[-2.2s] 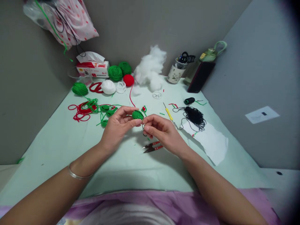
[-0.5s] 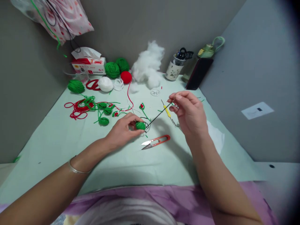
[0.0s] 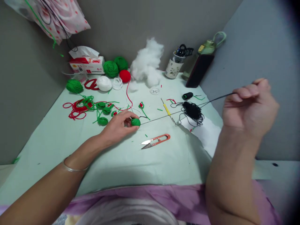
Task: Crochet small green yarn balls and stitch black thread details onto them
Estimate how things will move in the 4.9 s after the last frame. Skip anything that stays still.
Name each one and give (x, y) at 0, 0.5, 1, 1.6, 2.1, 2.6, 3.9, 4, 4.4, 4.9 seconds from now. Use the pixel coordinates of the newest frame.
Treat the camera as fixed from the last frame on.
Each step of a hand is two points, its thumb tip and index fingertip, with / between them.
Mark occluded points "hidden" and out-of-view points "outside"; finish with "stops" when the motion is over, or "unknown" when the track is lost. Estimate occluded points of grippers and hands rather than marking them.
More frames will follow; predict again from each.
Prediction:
small green crocheted ball: (135, 122) (139, 116) (136, 118) (138, 116) (136, 113) (135, 113) (138, 118) (138, 119) (138, 121) (136, 121)
needle with black thread: (202, 105) (146, 122) (148, 125) (155, 115) (145, 120) (144, 119) (144, 123) (144, 124) (148, 122) (147, 123)
left hand: (138, 127)/(139, 120) (141, 123)/(140, 112) (140, 122)/(141, 115) (138, 114)/(140, 111) (136, 112)/(139, 108) (136, 113)/(137, 107) (141, 120)/(139, 114) (141, 122)/(140, 115) (142, 124)/(142, 118) (139, 124)/(140, 118)
right hand: (253, 73)/(263, 82) (140, 124)/(139, 124) (146, 117)/(143, 121) (161, 105)/(155, 100) (150, 117)/(147, 119) (151, 119)/(148, 123) (142, 120)/(145, 120) (143, 120)/(144, 121) (150, 115)/(151, 118) unknown

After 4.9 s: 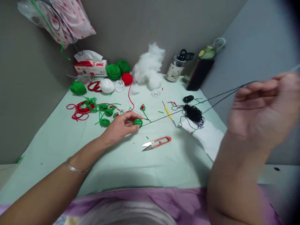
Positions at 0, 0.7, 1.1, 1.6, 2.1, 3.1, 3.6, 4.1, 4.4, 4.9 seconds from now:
small green crocheted ball: (138, 123) (141, 122) (140, 123) (143, 124) (142, 121) (136, 122) (130, 115) (141, 119) (140, 121) (138, 116)
needle with black thread: (149, 125) (149, 125) (148, 127) (150, 129) (148, 127) (158, 120) (188, 124) (155, 120) (148, 122) (139, 128)
left hand: (141, 127)/(142, 120) (143, 127)/(143, 118) (142, 127)/(143, 118) (145, 129)/(143, 119) (144, 127)/(142, 118) (138, 124)/(138, 120) (138, 116)/(130, 109) (144, 125)/(141, 114) (144, 127)/(141, 110) (143, 123)/(141, 111)

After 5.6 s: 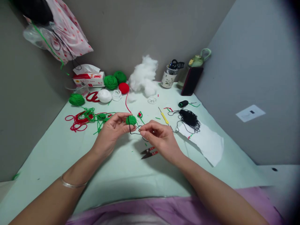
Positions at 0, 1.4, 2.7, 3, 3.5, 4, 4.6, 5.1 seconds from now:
small green crocheted ball: (131, 121) (135, 125) (137, 136) (136, 138) (135, 125) (133, 123) (134, 127) (136, 127)
needle with black thread: (137, 131) (138, 133) (174, 119) (195, 115) (153, 130) (140, 133) (143, 141) (144, 134)
left hand: (135, 125)/(131, 116) (138, 131)/(134, 124) (140, 141)/(142, 135) (139, 142)/(142, 137) (135, 128)/(137, 119) (135, 125)/(136, 118) (135, 131)/(137, 122) (139, 132)/(139, 122)
right hand: (140, 132)/(139, 133) (138, 129)/(143, 130) (202, 94)/(207, 100) (224, 89)/(232, 99) (158, 119)/(157, 119) (142, 124)/(142, 127) (140, 129)/(140, 135) (143, 128)/(141, 135)

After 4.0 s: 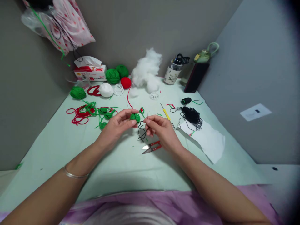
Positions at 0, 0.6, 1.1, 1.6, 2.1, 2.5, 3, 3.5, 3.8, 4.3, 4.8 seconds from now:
small green crocheted ball: (135, 117) (137, 122) (138, 122) (136, 118) (136, 118) (137, 119) (138, 121) (138, 125) (139, 127) (137, 125) (139, 122)
needle with black thread: (142, 128) (145, 136) (147, 129) (144, 129) (144, 131) (144, 132) (145, 135) (142, 137) (146, 127) (206, 96) (147, 125)
left hand: (137, 120)/(138, 112) (137, 126)/(140, 117) (141, 127)/(142, 117) (137, 120)/(138, 111) (137, 122)/(138, 113) (139, 122)/(139, 114) (140, 122)/(140, 115) (139, 128)/(143, 121) (140, 130)/(145, 123) (138, 129)/(142, 120) (140, 127)/(137, 118)
right hand: (144, 119)/(144, 122) (143, 123)/(142, 130) (146, 123)/(143, 129) (144, 125)/(145, 126) (143, 127)/(144, 130) (142, 127)/(143, 130) (141, 126)/(144, 130) (143, 127)/(143, 127) (151, 118)/(151, 121) (249, 78)/(255, 85) (154, 120)/(149, 124)

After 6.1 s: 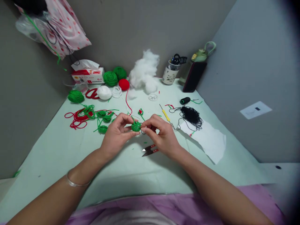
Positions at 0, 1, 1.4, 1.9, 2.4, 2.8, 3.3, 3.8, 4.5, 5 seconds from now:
small green crocheted ball: (136, 127) (137, 130) (131, 126) (136, 128) (137, 131) (137, 137) (140, 132) (139, 131) (129, 119) (129, 120)
needle with black thread: (142, 131) (141, 127) (182, 123) (148, 125) (141, 126) (142, 131) (142, 125) (142, 124) (176, 117) (197, 144)
left hand: (141, 132)/(131, 124) (139, 132)/(138, 129) (132, 128)/(129, 125) (140, 132)/(138, 121) (139, 136)/(139, 119) (139, 130)/(141, 128) (135, 123)/(133, 120) (140, 137)/(139, 128) (130, 124)/(130, 114) (132, 126)/(132, 116)
right hand: (142, 127)/(142, 130) (144, 128)/(140, 131) (226, 98)/(222, 105) (153, 119)/(146, 121) (139, 132)/(137, 134) (136, 138)/(139, 138) (141, 131)/(140, 133) (145, 122)/(141, 124) (209, 108)/(211, 106) (270, 158)/(271, 159)

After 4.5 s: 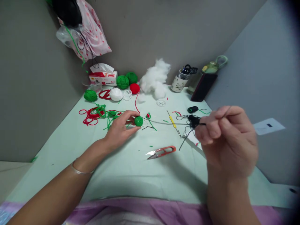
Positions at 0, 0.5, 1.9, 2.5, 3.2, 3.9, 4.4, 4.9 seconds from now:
small green crocheted ball: (139, 121) (139, 122) (142, 123) (142, 124) (143, 124) (143, 123) (145, 129) (145, 129)
needle with black thread: (187, 124) (207, 151) (148, 133) (148, 134) (147, 134) (147, 134) (149, 136) (167, 131)
left hand: (139, 126)/(140, 117) (141, 128)/(141, 118) (147, 130)/(140, 121) (147, 131)/(138, 122) (149, 127)/(139, 123) (148, 128)/(142, 122) (147, 133)/(150, 126) (146, 133)/(150, 126)
right hand: (221, 119)/(223, 117) (278, 169)/(279, 170) (148, 135)/(149, 138) (148, 134)/(149, 137) (147, 134)/(145, 132) (147, 131)/(151, 130) (148, 132)/(149, 133) (182, 115)/(184, 119)

